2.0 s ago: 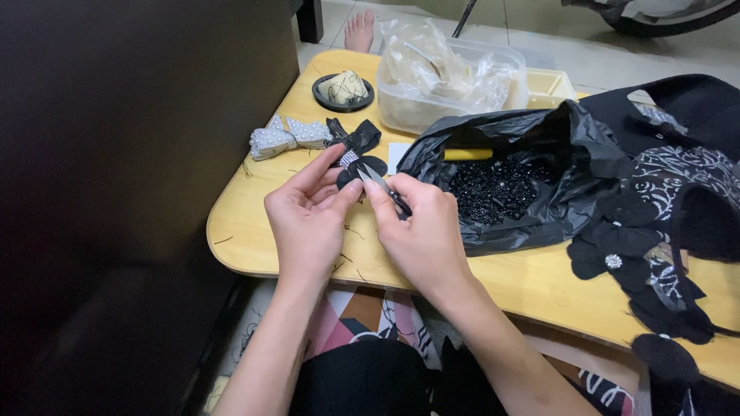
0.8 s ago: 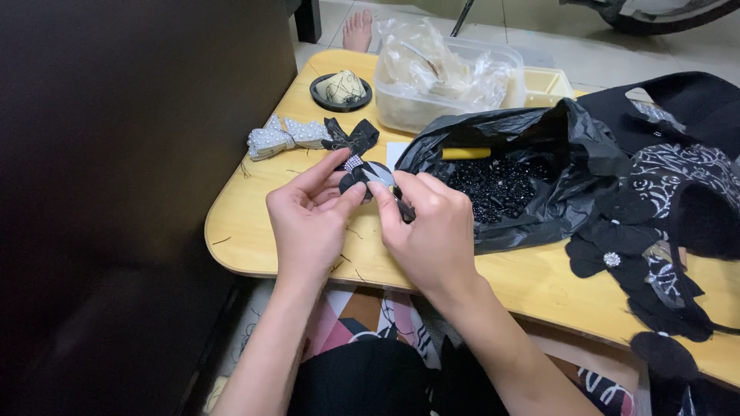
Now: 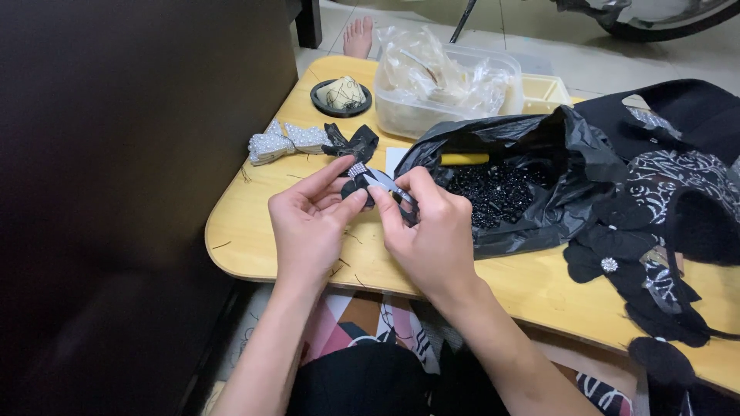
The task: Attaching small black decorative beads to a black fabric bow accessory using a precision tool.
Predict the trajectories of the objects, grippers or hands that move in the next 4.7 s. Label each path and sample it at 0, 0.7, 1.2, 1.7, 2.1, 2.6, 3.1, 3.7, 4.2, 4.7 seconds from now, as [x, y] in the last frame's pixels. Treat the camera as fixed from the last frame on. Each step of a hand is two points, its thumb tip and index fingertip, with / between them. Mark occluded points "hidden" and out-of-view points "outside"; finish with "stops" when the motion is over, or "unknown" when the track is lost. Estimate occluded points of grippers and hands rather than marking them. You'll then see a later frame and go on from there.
black fabric bow with rhinestone band: [357, 170] [355, 168] [355, 171] [357, 172] [354, 171] [358, 171] [365, 177] [367, 183] [360, 178] [366, 182]
metal thread snips: [395, 192] [396, 194] [397, 197] [395, 195] [411, 192] [395, 199] [391, 200] [395, 203] [435, 175] [409, 206]
left hand: [363, 196]/[344, 158] [358, 194]/[342, 156] [358, 195]/[341, 157] [360, 196]/[345, 161] [356, 193]/[341, 158] [358, 197]/[317, 152] [363, 204]/[323, 158] [362, 206]/[330, 164] [356, 200]/[333, 167] [357, 200]/[336, 168]
right hand: [372, 189]/[394, 196] [376, 192]/[393, 202] [377, 195]/[395, 199] [376, 193]/[396, 202] [393, 180]/[406, 193] [376, 199]/[393, 200] [372, 198]/[389, 200] [374, 194]/[387, 208] [419, 171]/[436, 176] [392, 205]/[400, 203]

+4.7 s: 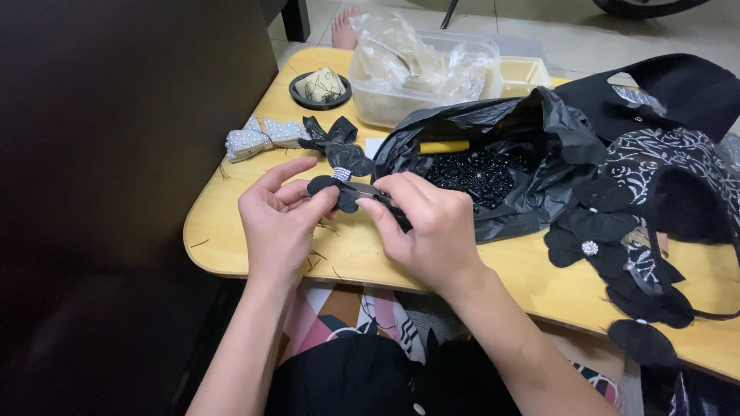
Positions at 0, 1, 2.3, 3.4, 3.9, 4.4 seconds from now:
metal thread snips: [383, 198] [378, 195] [372, 198] [434, 159] [448, 165] [461, 199]
left hand: [333, 194]/[312, 162] [332, 192]/[311, 164] [331, 195]/[312, 171] [324, 190]/[307, 169] [332, 187]/[305, 155] [351, 205]/[352, 183]
right hand: [365, 197]/[373, 194] [359, 193]/[371, 194] [362, 195]/[370, 199] [420, 155]/[435, 156] [444, 162]/[450, 169] [331, 190]/[352, 156]

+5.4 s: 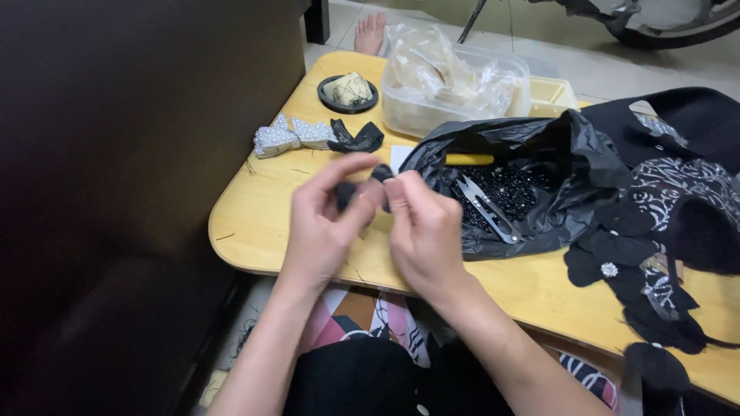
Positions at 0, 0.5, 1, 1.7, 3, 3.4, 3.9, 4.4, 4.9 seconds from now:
black fabric bow with rhinestone band: [368, 188] [360, 199] [354, 198] [347, 193] [345, 188] [354, 199] stops
left hand: [381, 194]/[377, 163] [379, 192]/[383, 190] [372, 194]/[376, 198] [358, 181]/[364, 190] [356, 178]/[364, 186] [369, 190]/[373, 199] [365, 188]/[370, 199] [374, 197]/[375, 198] [371, 199]/[375, 195]
right hand: [393, 178]/[384, 208] [388, 173]/[385, 208] [384, 174]/[391, 193] [378, 188]/[383, 209] [386, 175]/[378, 168] [389, 177]/[384, 188] [430, 171]/[417, 184] [381, 178]/[377, 176] [409, 171]/[399, 189]

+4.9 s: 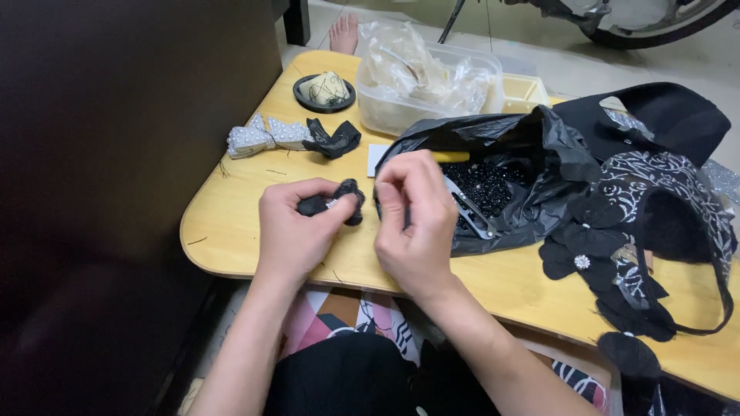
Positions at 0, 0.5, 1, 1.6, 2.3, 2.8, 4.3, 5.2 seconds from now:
black fabric bow with rhinestone band: [335, 202] [333, 193] [346, 196] [332, 189] [323, 186] [329, 188] [331, 187] [341, 196]
left hand: [349, 200]/[354, 196] [354, 201]/[360, 175] [358, 194]/[359, 194] [343, 181]/[346, 182] [331, 181]/[337, 184] [341, 183]/[343, 184] [341, 183]/[344, 195] [361, 190]/[355, 198]
right hand: [384, 171]/[375, 189] [360, 179]/[361, 195] [397, 162]/[386, 172] [367, 183]/[363, 189] [386, 182]/[384, 187] [360, 186]/[355, 186] [356, 190]/[356, 196] [373, 183]/[368, 191]

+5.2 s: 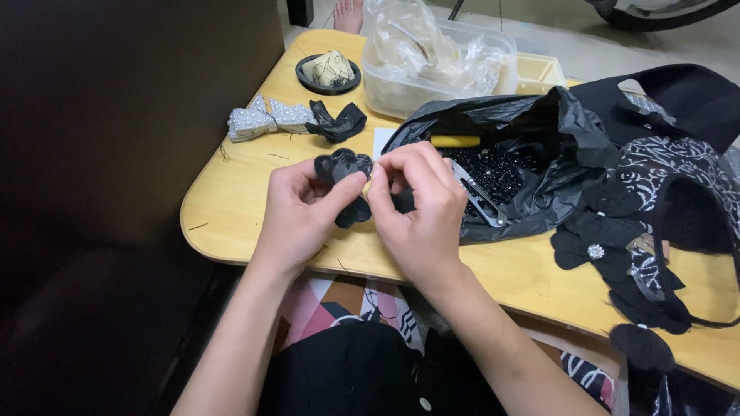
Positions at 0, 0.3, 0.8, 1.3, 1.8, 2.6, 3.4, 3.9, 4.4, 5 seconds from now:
black fabric bow with rhinestone band: [345, 181] [338, 180] [344, 184] [337, 183] [335, 183] [322, 172] [319, 169] [323, 173] stops
metal thread snips: [478, 195] [478, 195] [478, 195] [478, 195] [478, 195] [461, 175] [439, 166] [379, 180] stops
left hand: [365, 176]/[359, 185] [356, 170]/[352, 182] [361, 181]/[356, 191] [351, 180]/[348, 191] [349, 175]/[345, 187] [326, 158]/[338, 164] [321, 153]/[336, 164] [331, 154]/[341, 174] stops
right hand: [379, 168]/[374, 176] [365, 171]/[359, 174] [371, 169]/[366, 178] [399, 160]/[393, 168] [384, 181]/[366, 207] [460, 180]/[462, 178] [406, 151]/[412, 154] [358, 177]/[368, 183] [361, 176]/[369, 180] [357, 176]/[366, 186]

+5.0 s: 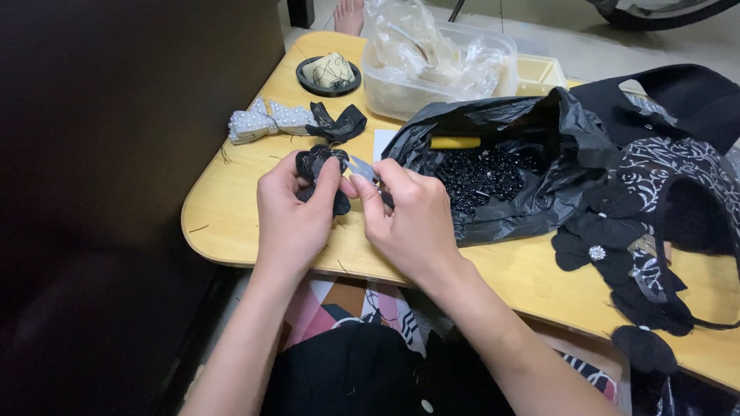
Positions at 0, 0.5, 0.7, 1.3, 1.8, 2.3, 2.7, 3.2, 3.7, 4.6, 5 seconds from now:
black fabric bow with rhinestone band: [324, 176] [321, 176] [321, 176] [328, 177] [329, 179] [331, 178] [336, 181] [330, 177] [341, 179] stops
metal thread snips: [377, 183] [377, 183] [377, 183] [374, 180] [378, 180] [378, 180] [372, 174] [378, 172] [376, 177] [406, 162] [379, 181]
left hand: [332, 160]/[341, 179] [330, 160]/[341, 184] [330, 159]/[341, 183] [338, 161]/[345, 184] [338, 163]/[347, 183] [341, 163]/[349, 185] [344, 169]/[350, 186] [335, 162]/[349, 174] [340, 165]/[359, 184] [341, 167]/[342, 170] [337, 165]/[353, 174]
right hand: [357, 178]/[367, 188] [359, 178]/[370, 183] [359, 178]/[369, 185] [357, 175]/[366, 189] [360, 178]/[368, 186] [361, 176]/[372, 183] [360, 174]/[375, 183] [369, 169]/[378, 185] [359, 174]/[370, 178] [389, 155]/[394, 164] [361, 177]/[372, 179]

